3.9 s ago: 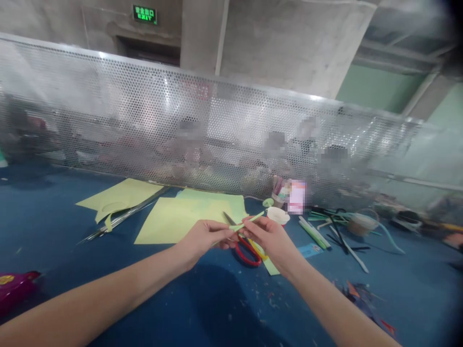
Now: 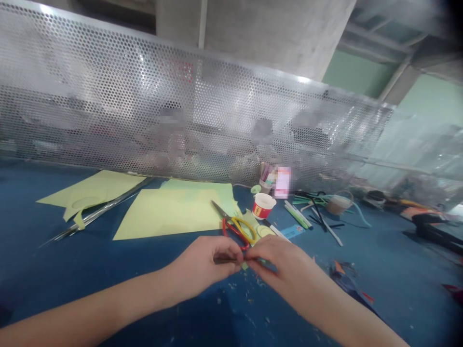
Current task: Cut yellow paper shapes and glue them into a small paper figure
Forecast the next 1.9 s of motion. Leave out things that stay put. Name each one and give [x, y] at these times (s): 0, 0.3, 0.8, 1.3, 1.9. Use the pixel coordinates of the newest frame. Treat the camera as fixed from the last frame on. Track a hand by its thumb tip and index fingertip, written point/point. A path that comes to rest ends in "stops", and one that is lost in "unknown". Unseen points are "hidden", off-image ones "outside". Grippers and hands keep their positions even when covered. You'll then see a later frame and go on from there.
left hand: [238, 269]/[243, 267] [234, 261]/[237, 260] [236, 260]/[233, 263] [235, 265]/[233, 275] [237, 267]/[234, 274]
right hand: [250, 262]/[243, 264] [250, 257]/[244, 258] [247, 265]/[244, 267] [244, 269]/[244, 271] [249, 262]/[246, 283]

